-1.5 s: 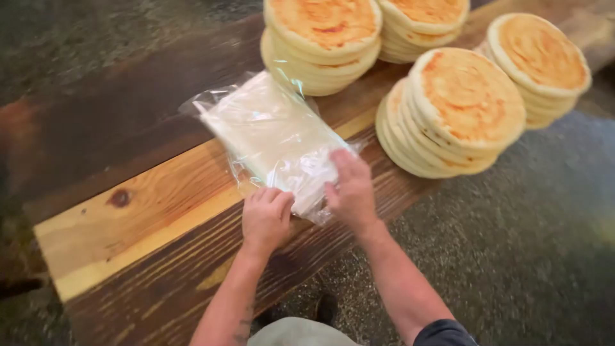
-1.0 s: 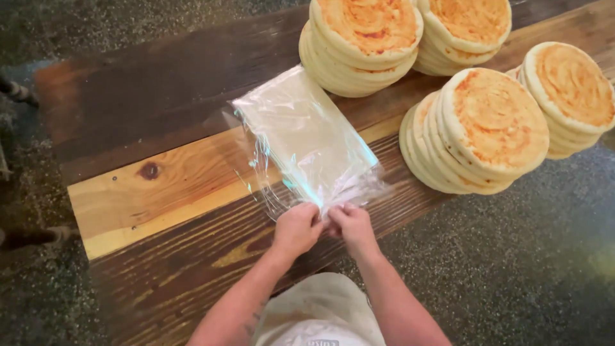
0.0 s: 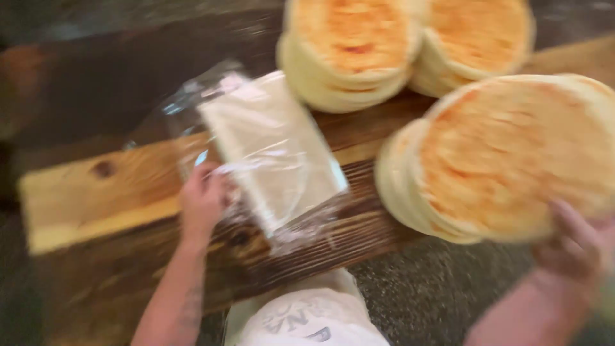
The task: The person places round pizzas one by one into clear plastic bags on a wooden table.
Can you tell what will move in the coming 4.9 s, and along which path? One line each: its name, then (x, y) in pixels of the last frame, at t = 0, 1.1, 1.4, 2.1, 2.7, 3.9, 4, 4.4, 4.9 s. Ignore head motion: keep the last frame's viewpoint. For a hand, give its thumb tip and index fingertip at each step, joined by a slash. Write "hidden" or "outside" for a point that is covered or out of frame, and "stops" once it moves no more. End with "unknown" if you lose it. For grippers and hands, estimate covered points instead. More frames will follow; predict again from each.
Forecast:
round pizza with pale sauce: (519, 157) (278, 226) (278, 226) (219, 160) (106, 91) stops
clear plastic bag: (235, 144) (219, 152) (249, 145) (209, 128) (118, 117) stops
clear plastic bag: hidden hidden hidden hidden hidden (277, 145) (277, 147) (274, 151) (356, 244)
left hand: (220, 175)/(223, 174) (230, 235)/(229, 225) (218, 236)/(218, 232) outside (49, 202)/(29, 183) (289, 231)/(260, 189) (289, 230)/(259, 188) (287, 220)/(261, 184) (334, 231)/(338, 210)
right hand: (565, 207)/(578, 197) (284, 173)/(287, 166) (322, 174)/(321, 170) (278, 30)/(284, 48) (240, 157)/(222, 140) (290, 199)/(291, 182) (292, 198)/(295, 184) (290, 231)/(294, 233) (371, 323)/(386, 285)

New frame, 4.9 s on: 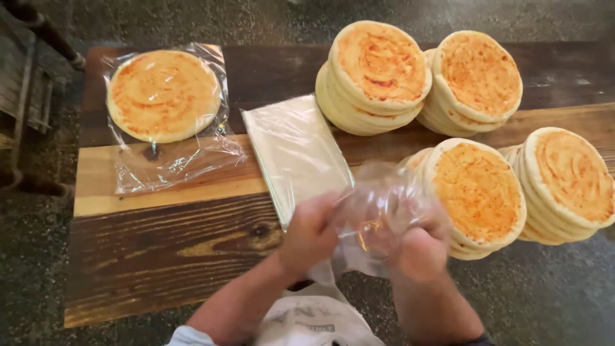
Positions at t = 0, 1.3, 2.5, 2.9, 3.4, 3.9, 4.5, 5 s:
clear plastic bag: (375, 219) (292, 215) (402, 125) (298, 120) (244, 196) (224, 234) (204, 247) (220, 230)
left hand: (353, 219)/(358, 202) (272, 188)/(278, 189) (323, 122)/(319, 129) (321, 111)/(325, 86) (296, 208)/(283, 186) (283, 243)/(273, 223) (285, 248)/(283, 242) (235, 192)/(238, 192)
right hand: (392, 250)/(400, 238) (375, 191)/(379, 175) (457, 117)/(452, 117) (348, 162)/(348, 167) (311, 186)/(314, 196) (305, 222)/(307, 218) (280, 232)/(287, 239) (290, 247)/(302, 224)

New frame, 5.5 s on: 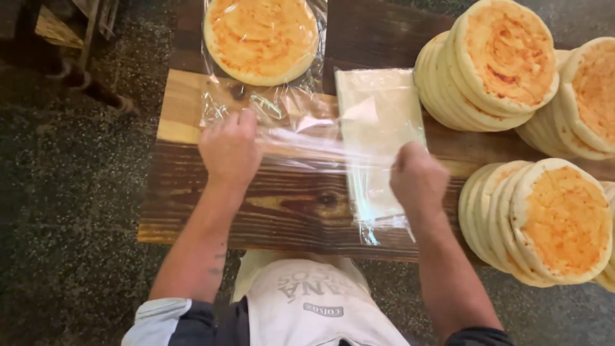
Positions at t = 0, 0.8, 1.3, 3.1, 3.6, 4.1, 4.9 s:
round pizza with orange sauce: (563, 221) (555, 236) (553, 242) (314, 127) (266, 27) stops
clear plastic bag: (322, 125) (344, 163) (347, 166) (329, 84) (269, 48) (268, 57) (268, 57)
left hand: (249, 134)/(253, 127) (331, 181)/(335, 175) (338, 170)/(341, 162) outside (251, 93)/(248, 74) (293, 79)/(275, 39) (387, 222)/(392, 196)
right hand: (400, 164)/(400, 164) (575, 190)/(593, 192) (583, 217)/(600, 222) (532, 1)/outside (342, 128)/(339, 117) (400, 230)/(399, 226) (391, 188)/(410, 173)

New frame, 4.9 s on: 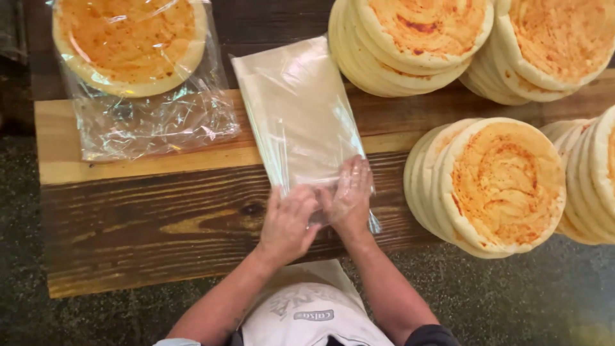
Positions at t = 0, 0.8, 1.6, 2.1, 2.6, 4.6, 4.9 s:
clear plastic bag: (306, 135) (383, 325) (289, 186) (252, 189) (206, 195) (240, 184) (230, 184)
left hand: (320, 229)/(317, 201) (297, 227)/(309, 213) (218, 183)/(222, 193) (202, 140)/(200, 140) (267, 230)/(260, 207) (45, 264)/(45, 279) (188, 211)/(181, 171)
right hand: (317, 190)/(335, 170) outside (376, 163)/(380, 168) (346, 184)/(348, 187) (296, 203)/(296, 225) (396, 185)/(387, 178) (426, 163)/(431, 137)

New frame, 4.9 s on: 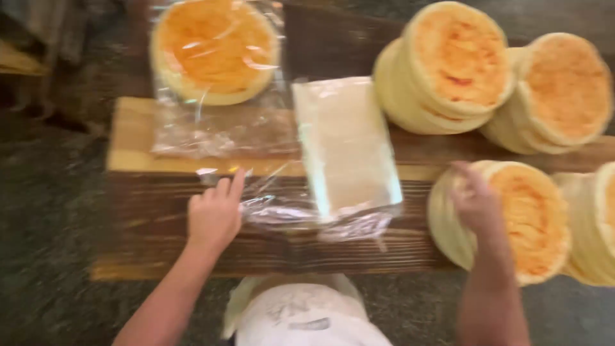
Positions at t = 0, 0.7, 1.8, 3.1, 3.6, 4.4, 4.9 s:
round pizza with swirled sauce: (524, 222) (484, 220) (302, 216) (205, 40) (190, 28) (195, 43) (195, 43)
clear plastic bag: (279, 187) (303, 177) (302, 221) (215, 70) (195, 60) (197, 74) (197, 74)
left hand: (236, 207)/(240, 170) (278, 179)/(281, 174) (250, 288)/(245, 290) (170, 57)/(142, 35) (145, 46)/(122, 15) (358, 226)/(353, 216) (363, 223)/(358, 218)
right hand: (451, 187)/(456, 166) (502, 207)/(499, 175) (377, 264)/(380, 264) (271, 65)/(283, 63) (252, 63)/(257, 60) (378, 254)/(376, 249) (357, 189)/(369, 174)

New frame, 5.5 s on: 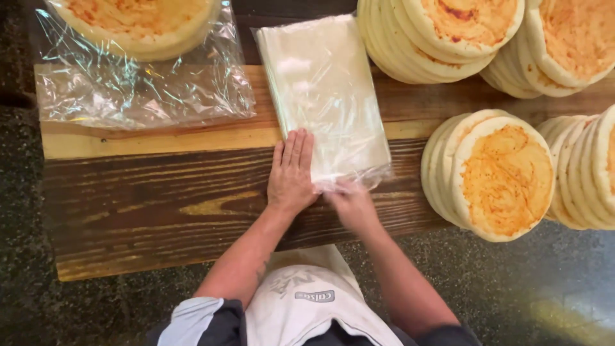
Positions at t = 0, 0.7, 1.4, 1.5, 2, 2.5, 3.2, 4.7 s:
clear plastic bag: (325, 108) (455, 161) (315, 152) (294, 148) (260, 149) (238, 160) (274, 110) (270, 83)
left hand: (324, 175)/(312, 136) (340, 215)/(363, 198) (267, 91)/(266, 86) (278, 52)/(272, 35) (344, 182)/(332, 157) (275, 136)/(278, 140) (242, 163)/(241, 158) (223, 163)/(218, 154)
right hand: (323, 197)/(329, 202) (466, 143)/(597, 69) (401, 90)/(403, 104) (388, 107)/(389, 121) (341, 164)/(346, 169) (325, 195)/(327, 193) (329, 191)/(339, 181) (345, 147)/(348, 146)

